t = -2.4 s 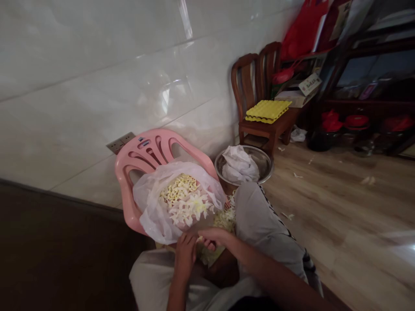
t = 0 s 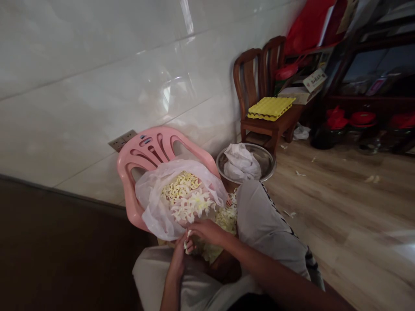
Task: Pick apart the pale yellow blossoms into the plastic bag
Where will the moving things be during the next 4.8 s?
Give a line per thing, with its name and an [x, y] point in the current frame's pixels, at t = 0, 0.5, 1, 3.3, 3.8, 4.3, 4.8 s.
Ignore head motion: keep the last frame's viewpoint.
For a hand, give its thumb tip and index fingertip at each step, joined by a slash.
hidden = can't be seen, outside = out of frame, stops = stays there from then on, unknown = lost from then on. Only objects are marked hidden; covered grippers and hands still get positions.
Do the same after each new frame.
pale yellow-white blossom: [187, 241] [194, 237] [200, 237] hidden hidden [200, 232] [198, 230]
left hand: [188, 229]/[187, 240] [193, 229]/[196, 237] [199, 234]/[202, 235] unknown

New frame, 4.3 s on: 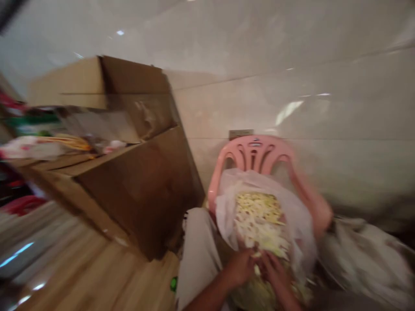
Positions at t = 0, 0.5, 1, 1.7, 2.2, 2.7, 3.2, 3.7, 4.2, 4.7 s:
pale yellow-white blossom: [257, 262] [259, 258] [260, 259] [258, 259] [258, 261] [260, 259] [260, 259] [258, 257] [258, 256] [252, 250]
left hand: [258, 259]/[264, 263] [260, 250]/[264, 264] [260, 250]/[263, 264] [258, 250]/[261, 264] [258, 253]/[259, 262] [262, 251]/[263, 257] [260, 250]/[262, 256] [259, 250]/[260, 258] [257, 250]/[259, 256] [252, 252]/[256, 255]
right hand: [263, 253]/[260, 257] [262, 247]/[258, 254] [262, 247]/[255, 249] [260, 246]/[253, 247] [259, 247]/[255, 252] [260, 245]/[255, 248] [259, 245]/[254, 246] [256, 245]/[251, 246] [259, 248]/[257, 243] [257, 250]/[252, 252]

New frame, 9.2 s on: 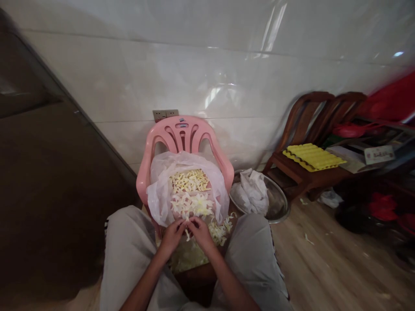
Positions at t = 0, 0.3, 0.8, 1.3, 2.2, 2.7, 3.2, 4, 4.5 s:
pale yellow-white blossom: [187, 229] [188, 228] [189, 228] [191, 228] [191, 225] [182, 218] [185, 225] stops
left hand: [188, 221]/[191, 223] [188, 220]/[191, 223] [188, 220]/[190, 221] [190, 222]/[190, 226] [189, 221]/[188, 229] [178, 213]/[180, 216] [184, 220]/[185, 219] stops
right hand: [187, 220]/[187, 224] [187, 220]/[189, 224] [190, 221]/[193, 224] [194, 221]/[195, 222] [200, 210]/[198, 213] [211, 206]/[208, 206] [191, 215]/[190, 218] [185, 218]/[187, 225] [184, 223]/[183, 226]

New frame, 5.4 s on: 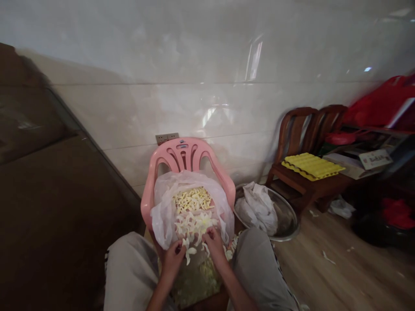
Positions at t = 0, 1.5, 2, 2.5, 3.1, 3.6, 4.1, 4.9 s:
left hand: [187, 243]/[187, 245] [196, 249]/[198, 247] [194, 250]/[195, 252] [189, 244]/[189, 244] [187, 242]/[187, 249] [187, 241]/[187, 248] [187, 242]/[187, 246] [189, 245]/[188, 250]
right hand: [204, 234]/[206, 235] [203, 230]/[194, 237] [201, 230]/[198, 238] [194, 237]/[194, 244] [187, 245]/[189, 249] [187, 245]/[189, 251] [188, 243]/[189, 250] [190, 248]/[193, 255]

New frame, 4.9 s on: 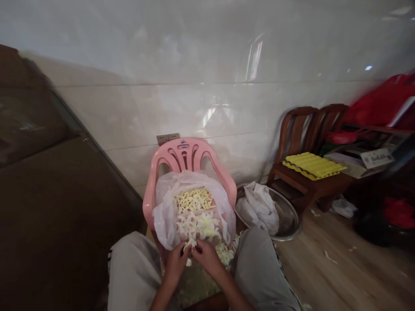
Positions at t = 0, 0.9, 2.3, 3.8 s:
pale yellow-white blossom: [190, 249] [189, 250] [195, 250] [189, 258]
left hand: [190, 244]/[190, 249] [189, 244]/[189, 250] [195, 246]/[198, 244] [191, 250]/[196, 247]

